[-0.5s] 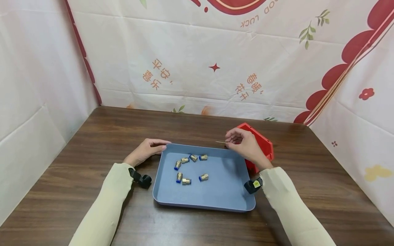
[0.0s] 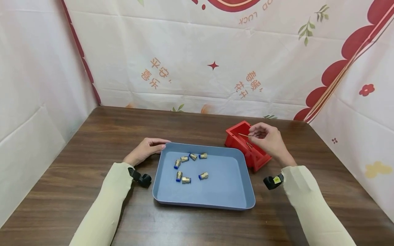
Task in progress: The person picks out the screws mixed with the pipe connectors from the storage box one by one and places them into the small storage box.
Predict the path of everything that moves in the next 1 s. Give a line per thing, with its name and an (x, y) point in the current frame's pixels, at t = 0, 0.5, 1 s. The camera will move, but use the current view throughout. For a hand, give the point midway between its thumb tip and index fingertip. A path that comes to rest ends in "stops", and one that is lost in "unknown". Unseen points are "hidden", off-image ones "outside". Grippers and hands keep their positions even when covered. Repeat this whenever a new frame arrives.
long thin brass screw: (244, 135) (251, 138) hidden

